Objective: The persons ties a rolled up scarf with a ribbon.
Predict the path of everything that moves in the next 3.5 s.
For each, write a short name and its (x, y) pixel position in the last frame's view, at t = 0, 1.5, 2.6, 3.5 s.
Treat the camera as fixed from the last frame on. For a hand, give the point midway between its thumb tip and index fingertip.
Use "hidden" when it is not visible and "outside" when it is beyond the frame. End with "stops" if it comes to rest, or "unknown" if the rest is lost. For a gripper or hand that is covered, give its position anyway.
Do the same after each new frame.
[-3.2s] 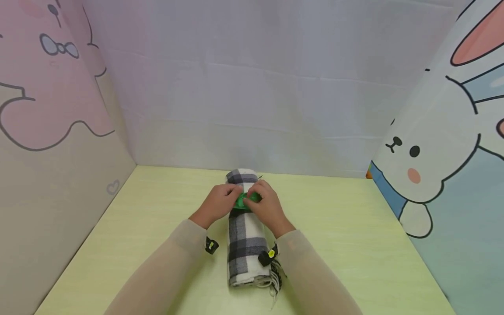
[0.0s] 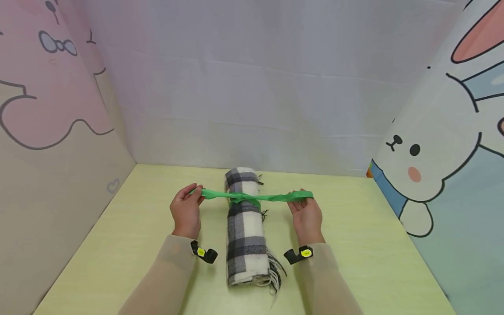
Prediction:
left hand: (198, 185) (174, 196) (155, 199) unknown
right hand: (304, 191) (321, 196) (335, 200) unknown

